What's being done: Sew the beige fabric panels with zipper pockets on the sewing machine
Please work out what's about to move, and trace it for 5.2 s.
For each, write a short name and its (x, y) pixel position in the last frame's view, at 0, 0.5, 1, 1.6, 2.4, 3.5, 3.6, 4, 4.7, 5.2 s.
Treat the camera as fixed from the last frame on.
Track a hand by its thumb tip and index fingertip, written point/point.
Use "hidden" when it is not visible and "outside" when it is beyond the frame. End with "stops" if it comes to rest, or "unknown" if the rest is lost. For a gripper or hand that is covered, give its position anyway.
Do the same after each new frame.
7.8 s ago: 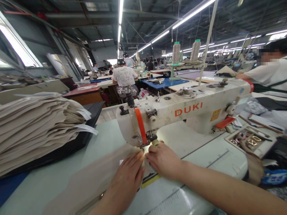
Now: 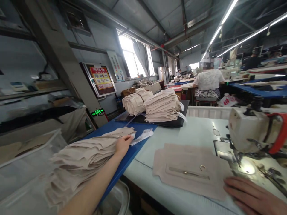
beige fabric panel with zipper pocket: (191, 169) (191, 169) (191, 169) (191, 169) (191, 169) (189, 157) stops
white fabric label: (134, 141) (121, 126) (198, 168) (193, 163) (201, 164) (205, 152) stops
left hand: (134, 134)/(132, 137) (120, 126)/(120, 127) (195, 166)/(194, 169) (199, 165)/(202, 170) (196, 168)/(201, 168) (216, 162)/(223, 170) (218, 162)/(225, 169) (218, 164)/(228, 172) (223, 164)/(230, 172) (221, 164)/(228, 172)

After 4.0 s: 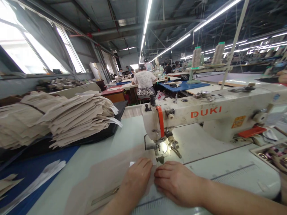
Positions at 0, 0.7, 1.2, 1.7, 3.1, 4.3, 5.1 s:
beige fabric panel with zipper pocket: (112, 184) (114, 183) (114, 182) (112, 184) (119, 177) (120, 164) (122, 160)
white fabric label: (134, 164) (134, 163) (134, 164) (134, 164) (138, 163) (140, 152) (141, 151)
left hand: (145, 166)/(153, 169) (148, 164)/(154, 167) (147, 166)/(154, 168) (149, 172)/(155, 163) (154, 172)/(158, 162) (155, 159)/(160, 153) (156, 158)/(160, 152)
right hand: (157, 191)/(156, 188) (158, 190)/(158, 188) (161, 168)/(160, 171) (158, 166)/(157, 166) (160, 158)/(160, 160) (161, 154)/(162, 155) (162, 157)/(164, 158)

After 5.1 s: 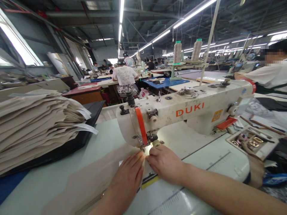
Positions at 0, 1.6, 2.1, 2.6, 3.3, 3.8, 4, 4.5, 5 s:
beige fabric panel with zipper pocket: (94, 183) outside outside outside outside outside outside outside (89, 196)
white fabric label: (122, 162) (114, 193) (115, 197) (116, 202) (131, 191) (130, 192) (132, 189) (122, 188) (118, 168)
left hand: (141, 167)/(146, 158) outside/(81, 214) unknown
right hand: (148, 163)/(150, 164) (150, 165)/(149, 169) (146, 180)/(142, 186) outside (144, 211)/(142, 209) (144, 209)/(142, 209) (143, 199)/(143, 199) (143, 185)/(143, 184) (146, 167)/(147, 166)

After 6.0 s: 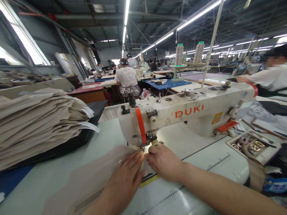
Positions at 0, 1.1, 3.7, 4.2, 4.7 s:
beige fabric panel with zipper pocket: (96, 184) (101, 172) hidden hidden hidden
left hand: (141, 171)/(145, 157) (139, 163)/(142, 153) outside (59, 201)/(68, 181) (61, 200)/(72, 172)

